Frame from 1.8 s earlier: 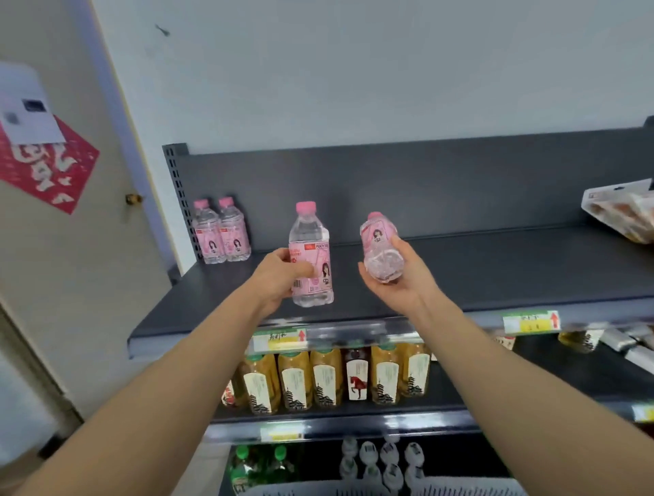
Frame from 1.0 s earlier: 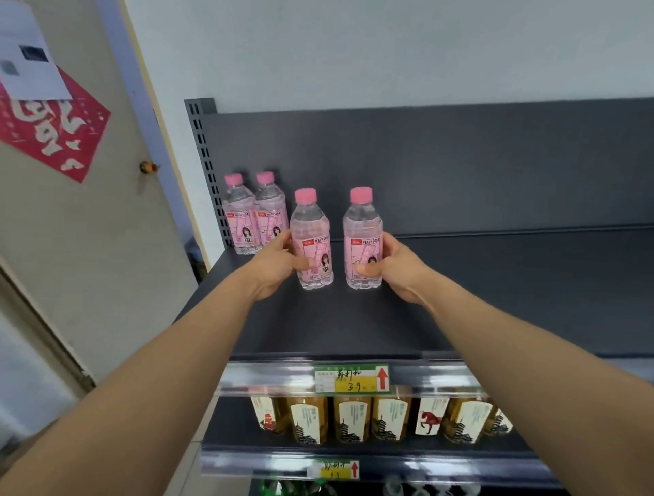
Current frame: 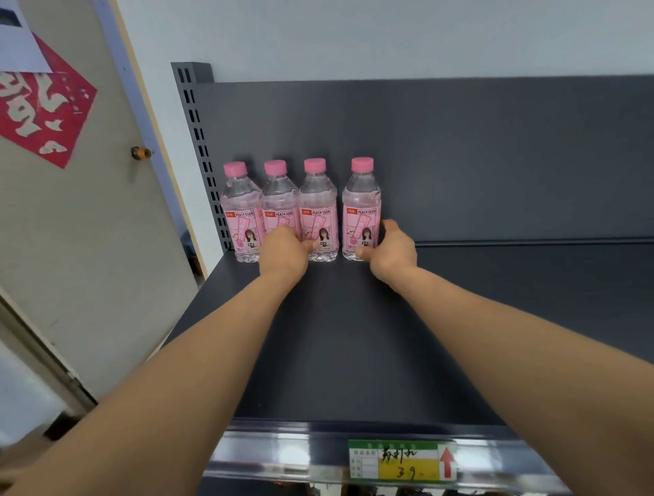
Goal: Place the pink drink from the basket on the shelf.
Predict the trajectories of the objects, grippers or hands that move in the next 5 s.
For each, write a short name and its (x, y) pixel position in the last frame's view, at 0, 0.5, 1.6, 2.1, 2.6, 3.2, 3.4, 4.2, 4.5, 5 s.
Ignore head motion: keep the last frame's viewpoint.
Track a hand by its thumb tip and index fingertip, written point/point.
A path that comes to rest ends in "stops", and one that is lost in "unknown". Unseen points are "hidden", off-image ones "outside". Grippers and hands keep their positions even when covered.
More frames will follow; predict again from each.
pink drink bottle: hidden hidden outside outside outside outside outside (441, 292) (405, 276) (406, 269)
pink drink bottle: hidden hidden outside outside outside outside outside (629, 325) (518, 305) (504, 283)
left hand: (316, 241)/(301, 254) (367, 263)/(364, 261) outside outside outside outside outside (533, 353)/(480, 288) (468, 319)/(411, 262) (427, 335)/(411, 277)
right hand: (360, 247)/(377, 229) (409, 256)/(404, 246) outside outside outside outside outside outside (592, 281)/(510, 267) (550, 318)/(575, 193)

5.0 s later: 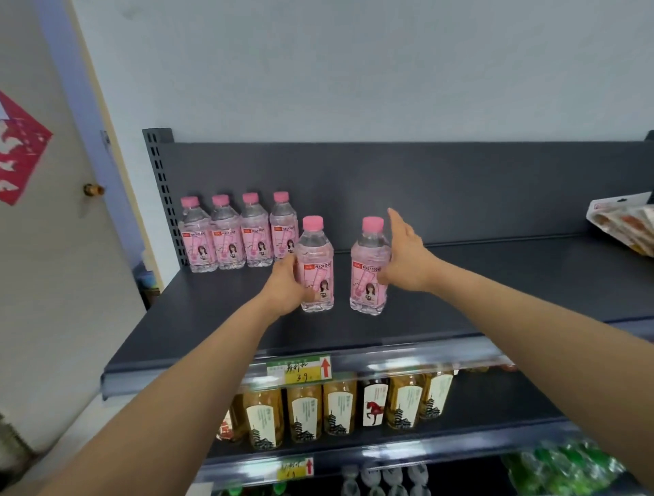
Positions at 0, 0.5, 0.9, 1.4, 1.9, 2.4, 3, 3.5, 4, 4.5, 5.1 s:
pink drink bottle: (315, 265) (314, 253) (316, 235) (315, 227) stops
pink drink bottle: (370, 267) (367, 254) (355, 235) (342, 224) stops
left hand: (318, 299)/(310, 265) (316, 282)/(309, 258) (317, 260)/(308, 244) (315, 247)/(307, 253) (366, 262)/(367, 260) (549, 491)/(543, 478) outside outside outside outside (591, 456)/(575, 453)
right hand: (380, 279)/(390, 210) (362, 286)/(374, 261) (349, 262)/(361, 241) (351, 248)/(357, 236) (395, 263)/(390, 254) (579, 493)/(566, 478) outside outside outside outside outside/(644, 466)

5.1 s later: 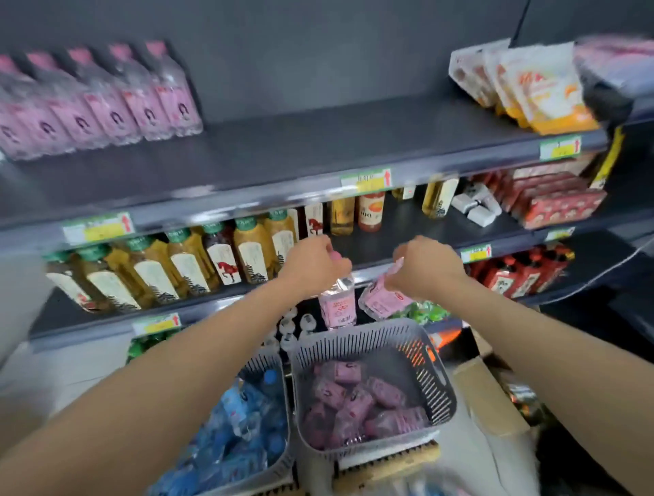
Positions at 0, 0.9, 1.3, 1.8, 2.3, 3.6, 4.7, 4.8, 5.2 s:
pink drink bottle: (336, 294) outside outside outside outside outside stops
pink drink bottle: (386, 292) (87, 125) (44, 141) (60, 138) (34, 124) (9, 107) stops
left hand: (345, 259)/(336, 260) outside outside outside (15, 172)/outside (127, 165)/(127, 151) (340, 415)/(344, 407) (340, 410)/(344, 396) (341, 422)/(348, 415)
right hand: (390, 277)/(395, 264) (77, 104)/(22, 66) (52, 118)/outside (48, 170)/(70, 122) (43, 155)/(54, 136) (171, 174)/(170, 169) (378, 428)/(364, 415) (376, 429)/(364, 418) (384, 417)/(375, 403)

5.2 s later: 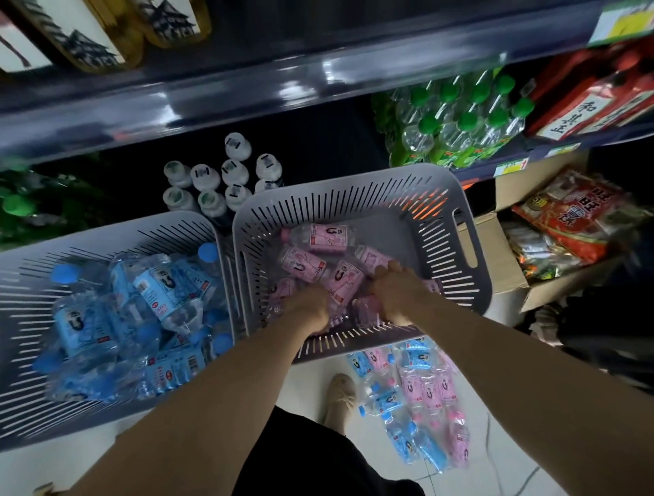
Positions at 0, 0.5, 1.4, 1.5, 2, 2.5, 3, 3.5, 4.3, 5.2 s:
pink drink bottle: (335, 291) (322, 282) hidden hidden hidden hidden hidden hidden hidden hidden
pink drink bottle: (384, 305) (392, 271) hidden hidden hidden hidden hidden hidden hidden hidden
left hand: (317, 311)/(328, 298) (330, 266)/(324, 257) unknown
right hand: (378, 305)/(366, 285) (401, 256)/(408, 237) unknown

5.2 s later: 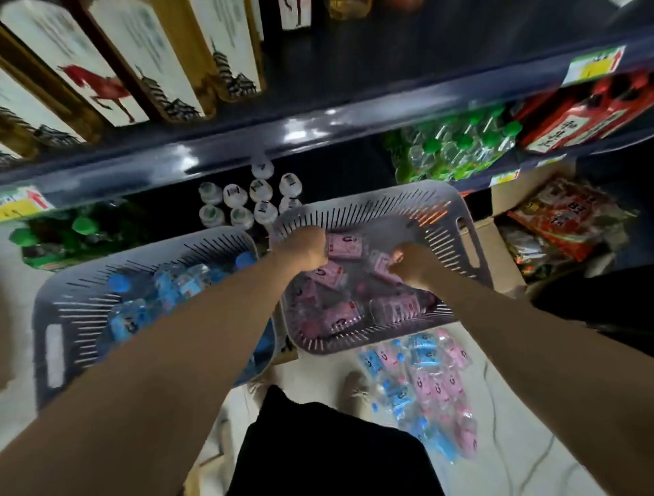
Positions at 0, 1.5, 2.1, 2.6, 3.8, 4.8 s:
pink drink bottle: (327, 274) (338, 280) (345, 261) (341, 160) hidden hidden
pink drink bottle: (386, 267) (390, 267) (402, 239) (525, 130) hidden hidden
left hand: (321, 257)/(316, 259) (322, 284)/(324, 253) (328, 272)/(326, 244) (314, 184)/(286, 132) unknown
right hand: (388, 259)/(394, 257) (395, 285)/(410, 267) (407, 249)/(422, 222) (569, 106)/(559, 47) unknown

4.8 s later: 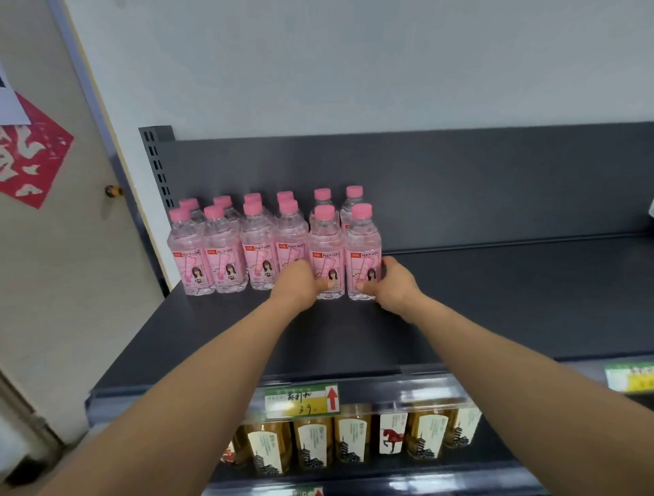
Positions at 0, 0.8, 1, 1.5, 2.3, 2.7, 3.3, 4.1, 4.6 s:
pink drink bottle: (327, 254) (325, 239) stops
pink drink bottle: (363, 254) (364, 235) stops
pink drink bottle: outside outside outside outside outside outside outside outside (319, 384)
pink drink bottle: outside outside outside outside outside outside outside outside (439, 365)
left hand: (332, 281)/(313, 282) (336, 274)/(325, 288) (382, 295)/(372, 306) outside outside outside outside outside (324, 297)/(320, 269)
right hand: (357, 286)/(371, 270) (379, 279)/(381, 269) (407, 299)/(400, 289) outside outside outside outside outside (471, 352)/(389, 279)

